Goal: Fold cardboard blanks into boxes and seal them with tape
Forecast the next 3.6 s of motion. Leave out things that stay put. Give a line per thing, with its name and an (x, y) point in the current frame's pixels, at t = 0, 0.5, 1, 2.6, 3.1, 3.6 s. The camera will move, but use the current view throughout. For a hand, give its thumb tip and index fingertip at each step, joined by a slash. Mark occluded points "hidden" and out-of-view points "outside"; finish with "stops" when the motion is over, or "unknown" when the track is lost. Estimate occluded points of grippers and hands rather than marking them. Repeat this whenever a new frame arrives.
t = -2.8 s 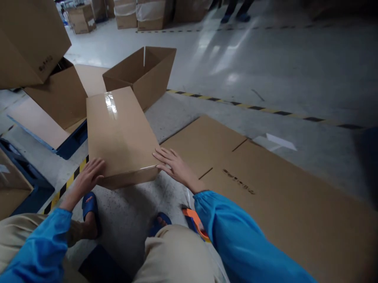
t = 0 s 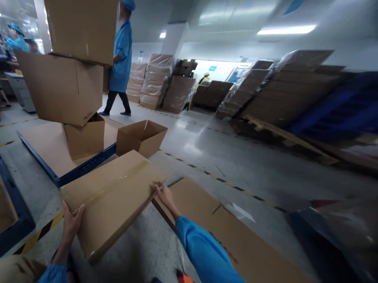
taped cardboard box: (112, 200) (119, 198) (126, 213) (133, 205) (135, 195) (138, 200)
orange and blue tape dispenser: (185, 278) (185, 278) (185, 278) outside outside hidden
left hand: (81, 204)/(64, 199) (73, 200)/(67, 193) (80, 177)/(77, 171) (131, 209)/(125, 191) (114, 228)/(107, 210) (161, 253)/(161, 234)
right hand: (154, 183)/(153, 183) (164, 187)/(166, 193) (175, 235)/(179, 245) (201, 272)/(205, 275) outside unknown

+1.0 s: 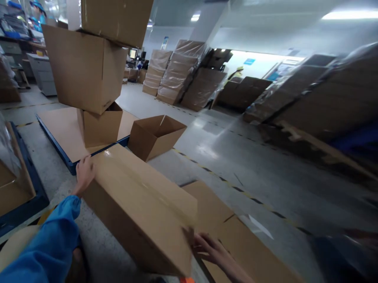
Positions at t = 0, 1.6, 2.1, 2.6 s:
taped cardboard box: (141, 206) (147, 199) (149, 189) (160, 197)
orange and blue tape dispenser: (187, 280) outside outside hidden
left hand: (95, 163)/(92, 156) (145, 202)/(139, 183) (126, 217)/(119, 199) (184, 256)/(181, 236)
right hand: (192, 237)/(192, 247) (206, 273)/(209, 276) outside unknown

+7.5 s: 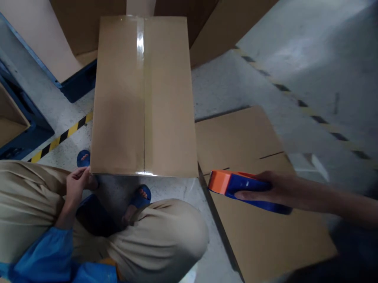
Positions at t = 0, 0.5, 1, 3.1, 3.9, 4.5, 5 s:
taped cardboard box: (144, 98) (144, 98) (147, 92) (149, 96) (144, 84) (149, 89) (151, 96)
orange and blue tape dispenser: (245, 189) (224, 173) (266, 191) (190, 193) (186, 196) stops
right hand: (232, 190)/(250, 196) (227, 184)/(245, 182) (300, 209)/(315, 198) (210, 204)/(206, 202) (170, 164)/(184, 146) (221, 151)/(211, 137) (224, 168)/(228, 158)

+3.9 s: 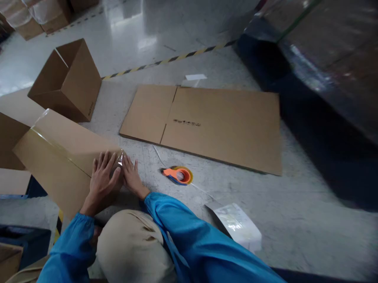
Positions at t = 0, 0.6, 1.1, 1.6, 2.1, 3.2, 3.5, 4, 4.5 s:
taped cardboard box: (66, 161) (69, 162) (72, 163) (75, 159) (80, 161) (75, 163) stops
left hand: (117, 169)/(115, 156) (115, 170)/(116, 156) (117, 172)/(110, 155) (103, 171)/(100, 159) (75, 235)/(76, 221) (99, 225)/(103, 213) (96, 219)/(102, 220) (94, 226)/(80, 215) (91, 217)/(87, 206)
right hand: (126, 178)/(119, 162) (119, 155)/(116, 149) (138, 155)/(141, 145) (111, 218)/(108, 213) (96, 205)/(89, 198) (96, 208)/(89, 203) (97, 206)/(90, 202) (90, 225)/(83, 211) (112, 172)/(105, 150)

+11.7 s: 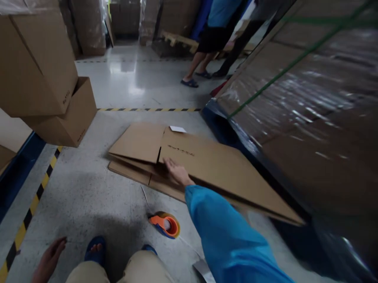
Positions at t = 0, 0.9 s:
flat cardboard blank: (198, 161) (29, 90)
left hand: (67, 240)/(67, 239) outside/(55, 202)

